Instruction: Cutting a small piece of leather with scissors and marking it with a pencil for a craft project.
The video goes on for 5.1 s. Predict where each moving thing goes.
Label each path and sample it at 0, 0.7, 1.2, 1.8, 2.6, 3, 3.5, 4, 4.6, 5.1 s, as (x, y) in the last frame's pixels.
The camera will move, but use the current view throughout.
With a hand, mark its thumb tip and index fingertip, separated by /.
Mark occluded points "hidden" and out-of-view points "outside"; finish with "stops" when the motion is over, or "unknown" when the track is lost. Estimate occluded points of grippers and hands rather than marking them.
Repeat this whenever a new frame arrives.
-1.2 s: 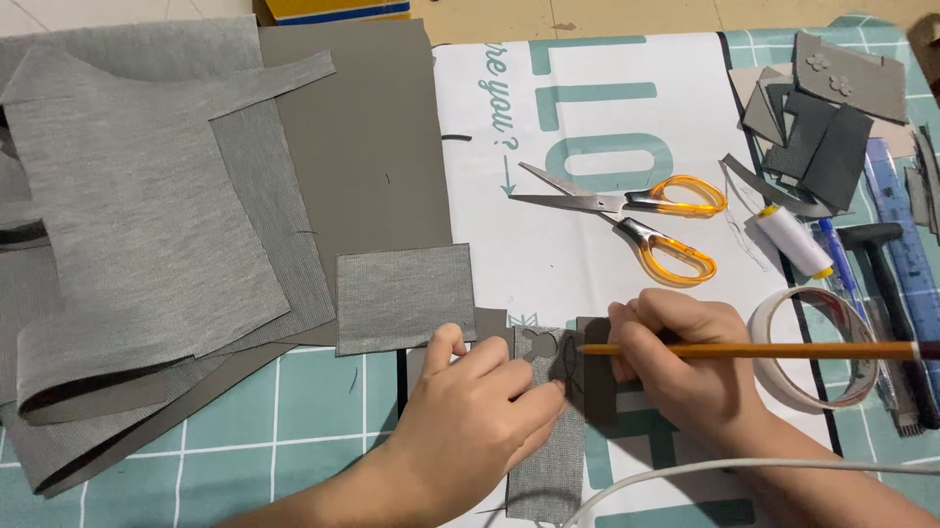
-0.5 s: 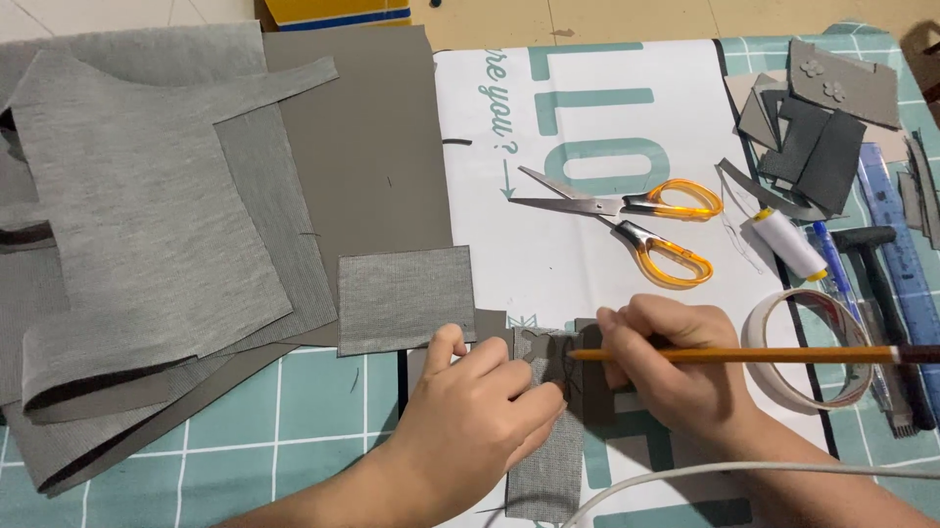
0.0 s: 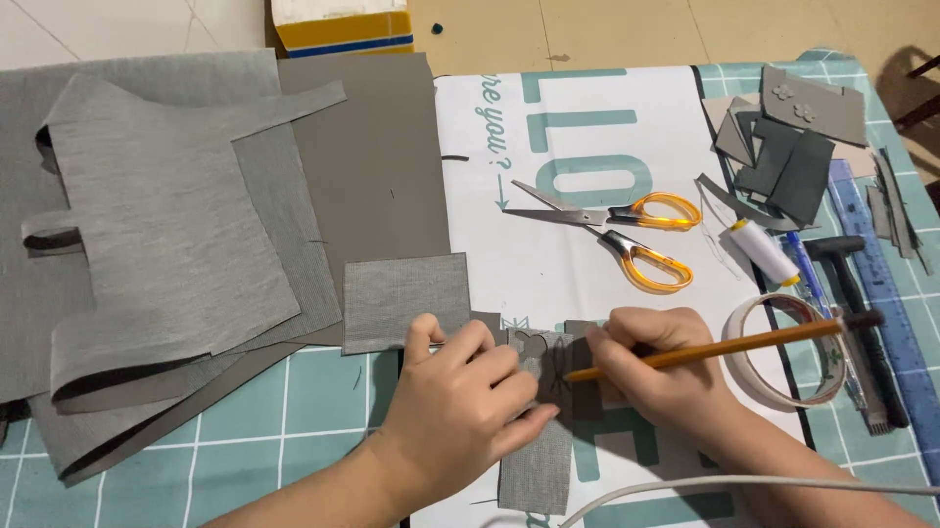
orange pencil: (723, 348) (657, 377) (654, 417) stops
orange-handled scissors: (596, 220) (596, 220) (596, 220) (596, 220) (609, 256) (661, 234) (703, 248) (650, 276) (656, 278) (531, 365)
gray leather strip with bunny-shaped hole: (536, 422) (536, 422) (522, 434) (550, 421) (497, 381) (438, 352) (459, 377) (475, 379) (481, 371) (480, 425)
left hand: (551, 406)/(522, 402) (558, 435)/(537, 361) (568, 469)/(475, 404) (528, 436)/(513, 416) (478, 397)/(477, 328) (422, 388)/(437, 344) (441, 397)/(440, 411) (459, 388)/(467, 355) (458, 386)/(472, 346) (482, 411)/(489, 383)
right hand: (589, 343)/(619, 381) (631, 294)/(619, 285) (733, 336)/(732, 321) (735, 309)/(738, 290) (652, 310)/(679, 266) (712, 296)/(727, 228) (665, 299)/(678, 297) (658, 331)/(699, 295) (631, 331)/(637, 338) (534, 441)/(518, 408)

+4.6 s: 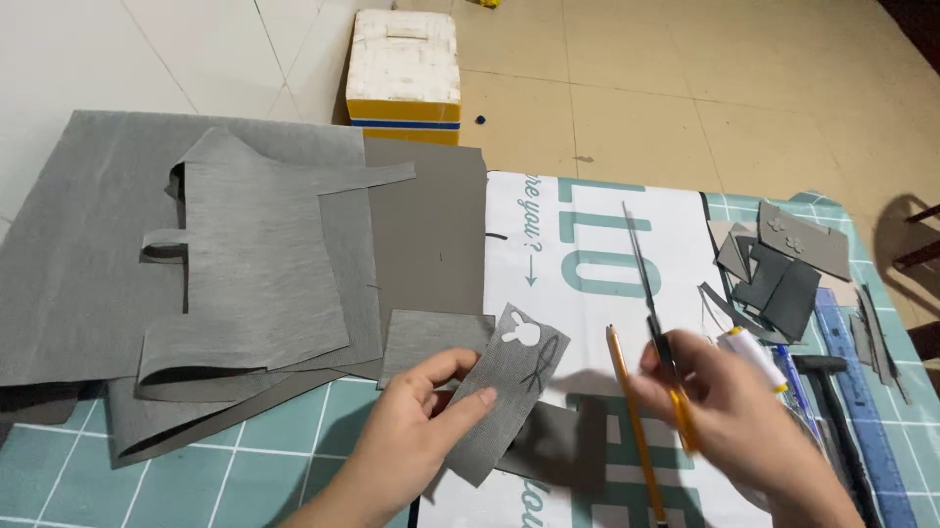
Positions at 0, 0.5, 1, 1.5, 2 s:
orange-handled scissors: (656, 330) (546, 395) (540, 424) (621, 333) (550, 380)
gray leather strip with bunny-shaped hole: (504, 396) (498, 440) (479, 427) (444, 376) (464, 415)
left hand: (487, 402)/(500, 372) (508, 422)/(513, 402) (480, 388)/(481, 405) (447, 365)/(462, 355) (448, 437)/(467, 433)
right hand: (634, 376)/(639, 386) (542, 466)/(530, 437) (564, 489)/(554, 494) (633, 369)/(611, 401) (542, 432)/(569, 412)

